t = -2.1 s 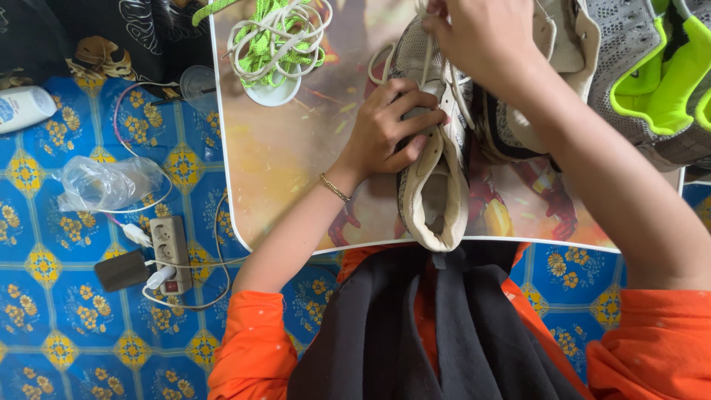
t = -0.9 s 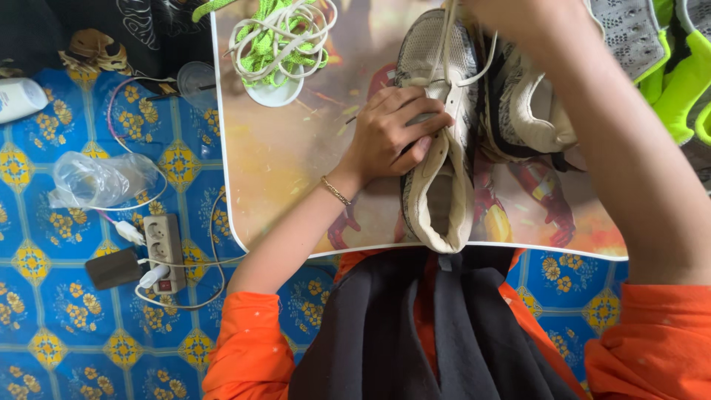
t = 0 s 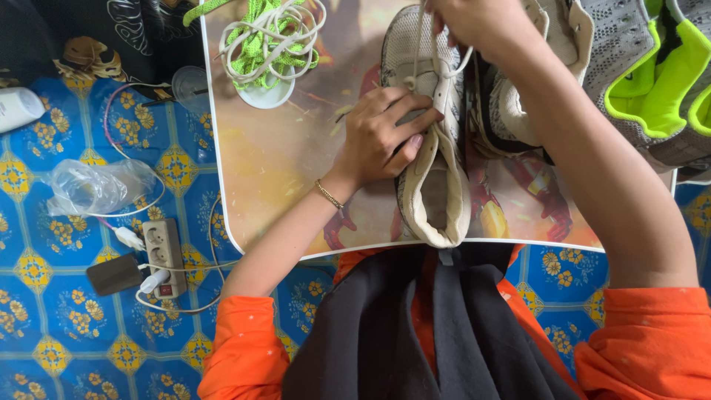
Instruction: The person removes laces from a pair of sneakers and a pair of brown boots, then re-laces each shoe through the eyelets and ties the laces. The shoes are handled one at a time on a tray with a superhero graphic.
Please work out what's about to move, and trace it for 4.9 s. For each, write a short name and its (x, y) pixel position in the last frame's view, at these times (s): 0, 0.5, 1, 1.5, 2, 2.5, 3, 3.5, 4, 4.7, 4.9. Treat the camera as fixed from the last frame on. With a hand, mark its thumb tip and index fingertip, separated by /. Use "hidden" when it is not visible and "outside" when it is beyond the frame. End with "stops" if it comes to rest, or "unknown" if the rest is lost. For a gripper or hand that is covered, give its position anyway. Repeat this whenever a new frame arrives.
off-white shoelace: (431, 50) (420, 36) (427, 42) (427, 44) (428, 39) (399, 43) (412, 26) (421, 38) (392, 38) (397, 16) (397, 21)
left hand: (421, 136)/(437, 115) (420, 137)/(434, 114) (420, 134)/(436, 114) (421, 137)/(439, 115) (423, 134)/(441, 112) (420, 134)/(439, 112) (421, 138)/(435, 114) (421, 131)/(432, 108) (412, 135)/(426, 105) (408, 123)/(417, 105) (408, 102)/(406, 86)
right hand: outside/(434, 20) outside/(441, 6) outside (437, 40)/(459, 26) (455, 17)/(474, 7) (408, 48)/(421, 54) (418, 37)/(420, 36) (421, 5)/(420, 20) (421, 78)/(423, 70) (436, 82)/(437, 69) (442, 83)/(436, 67)

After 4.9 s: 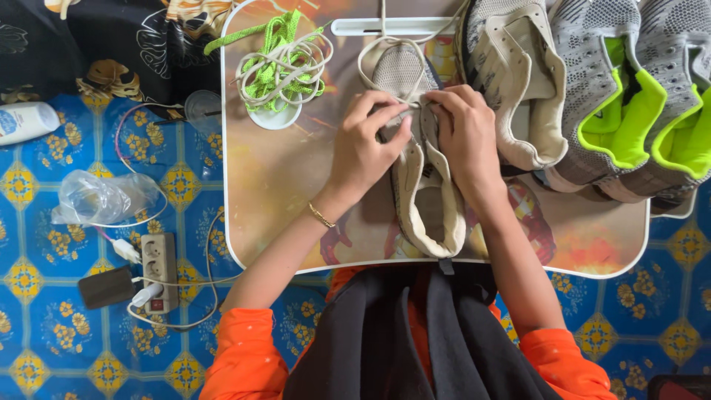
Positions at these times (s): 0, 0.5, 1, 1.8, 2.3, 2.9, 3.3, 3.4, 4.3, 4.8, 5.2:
off-white shoelace: (400, 50) (403, 40) (406, 40) (403, 42) (410, 41) (400, 30) (400, 33) (401, 33) (409, 30) stops
left hand: (407, 121)/(406, 106) (417, 111)/(412, 106) (411, 113)/(409, 109) (404, 106)/(400, 102) (359, 51)/(352, 33) (381, 107)/(381, 97) (384, 102)/(381, 92) (383, 104)/(380, 96) (396, 100)/(397, 101) (396, 108)/(389, 103) (437, 145)/(403, 100)
right hand: (438, 105)/(433, 91) (433, 99)/(435, 91) (430, 103)/(435, 99) (428, 101)/(424, 99) (421, 101)/(418, 86) (413, 95)/(416, 88) (405, 108)/(407, 96) (401, 114)/(406, 99) (419, 111)/(421, 100) (406, 113)/(412, 97) (428, 107)/(426, 95)

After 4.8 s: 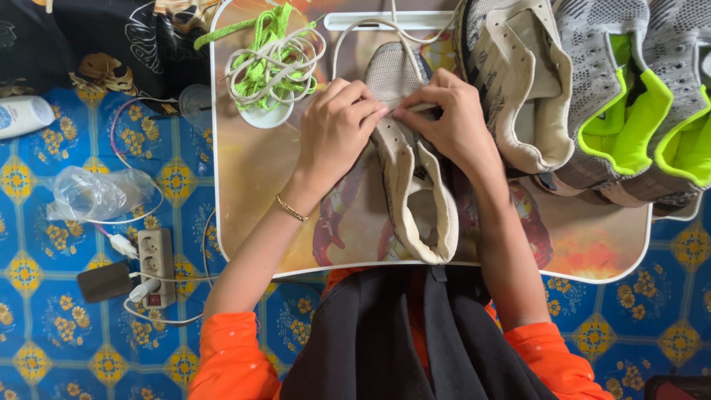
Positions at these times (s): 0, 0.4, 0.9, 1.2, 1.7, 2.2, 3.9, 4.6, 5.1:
beige sneaker: (412, 153) (415, 151) (418, 157) (416, 158) (421, 149) (418, 155) (418, 155) (425, 91) (429, 68)
off-white shoelace: (398, 36) (403, 35) (411, 43) (497, 123) (503, 151) (451, 86) (270, 67) stops
left hand: (387, 113)/(381, 108) (429, 150)/(395, 104) (434, 142)/(424, 71) (460, 120)/(457, 103) (476, 72)/(464, 67) (434, 26)/(464, 74) (303, 98)/(247, 77) (434, 171)/(395, 106) (513, 196)/(514, 137)
right hand: (398, 118)/(405, 101) (420, 112)/(418, 100) (459, 119)/(461, 112) outside/(702, 176) (605, 88)/(610, 91) (453, 98)/(451, 93) (373, 88)/(371, 41) (420, 205)/(446, 153) (491, 186)/(511, 143)

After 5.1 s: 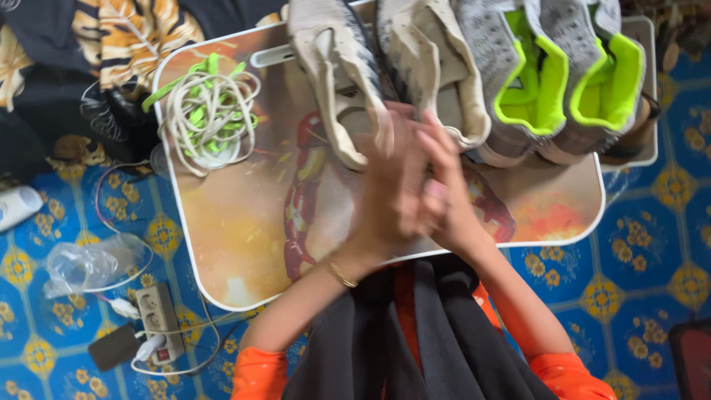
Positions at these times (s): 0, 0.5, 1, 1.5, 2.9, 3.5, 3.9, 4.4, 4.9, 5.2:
brown leather boot: (631, 131) (631, 131) (616, 119) outside (406, 225) stops
brown bootlace: hidden hidden hidden hidden (394, 212) (389, 223) (388, 225) (406, 218) (401, 218) (403, 225)
left hand: (437, 181)/(417, 129) (590, 227)/(628, 178) (575, 221)/(615, 178) (582, 224)/(619, 181) (359, 266)/(323, 238) (306, 262)/(316, 261) (290, 251)/(286, 239) (385, 235)/(399, 209) (396, 218)/(394, 209) (402, 244)/(399, 228)
right hand: (422, 177)/(427, 135) (623, 154)/(670, 113) (600, 111)/(627, 68) outside (491, 251)/(516, 187) (433, 232)/(439, 218) (434, 228)/(440, 221) (430, 229)/(439, 219) (436, 227)/(440, 219) (436, 229)/(438, 221)

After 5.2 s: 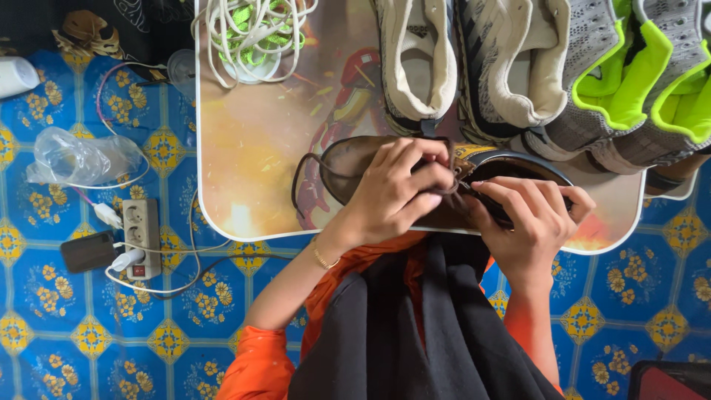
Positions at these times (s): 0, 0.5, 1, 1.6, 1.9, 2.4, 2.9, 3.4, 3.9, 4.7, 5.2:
brown leather boot: (444, 186) (441, 185) (455, 183) (457, 184) (460, 181) (463, 184) (461, 189) (465, 184) (461, 189) (460, 182) (460, 182)
brown bootlace: (444, 183) (345, 191) (455, 181) (456, 191) (459, 188) (464, 186) (454, 195) (459, 191) (455, 196) (465, 174) (466, 181)
left hand: (439, 202)/(441, 184) (160, 194)/(225, 198) (421, 173)/(441, 162) (452, 164)/(472, 173) (442, 170)/(463, 170) (455, 171)/(470, 168) (461, 168)/(478, 176) (448, 180)/(459, 179) (458, 182)/(471, 170) (319, 128)/(320, 121) (378, 205)/(365, 150)
right hand: (473, 198)/(481, 188) (473, 192)/(481, 186) (457, 192)/(468, 189) (466, 197)/(473, 195) (467, 195)/(475, 193) (465, 193)/(479, 185) (466, 195)/(476, 198) (465, 188)/(474, 194) (455, 207)/(468, 200) (582, 275)/(591, 271) outside

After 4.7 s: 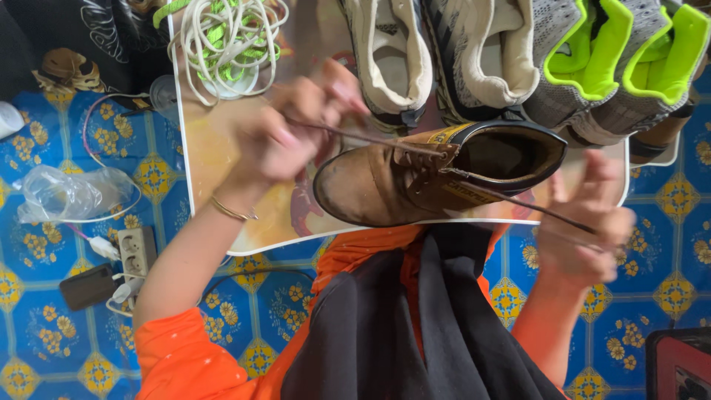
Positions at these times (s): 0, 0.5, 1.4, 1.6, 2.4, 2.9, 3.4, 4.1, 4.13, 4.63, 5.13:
brown leather boot: (438, 176) (438, 176) (401, 186) stops
brown bootlace: (444, 167) (449, 175) (387, 169) (387, 169) (397, 172) (403, 189) (410, 210) (356, 240) (346, 245) (288, 233) (388, 217)
left hand: (298, 137)/(299, 130) (366, 207)/(347, 155) (364, 185)/(360, 170) (402, 226)/(426, 210) (408, 214)/(413, 200) (404, 184)/(378, 179) (393, 252)/(383, 246) (254, 334)/(301, 314) (254, 332)/(300, 308) (130, 279)/(191, 292) (420, 152)/(389, 69)
right hand: (571, 254)/(581, 250) (701, 193)/(708, 171) (443, 186)/(438, 166) (436, 187)/(422, 167) (432, 172)/(441, 161) (432, 174)/(436, 161) (434, 175)/(437, 160) (440, 169)/(431, 162) (440, 168)/(431, 162) (465, 161)/(465, 147) (704, 142)/outside

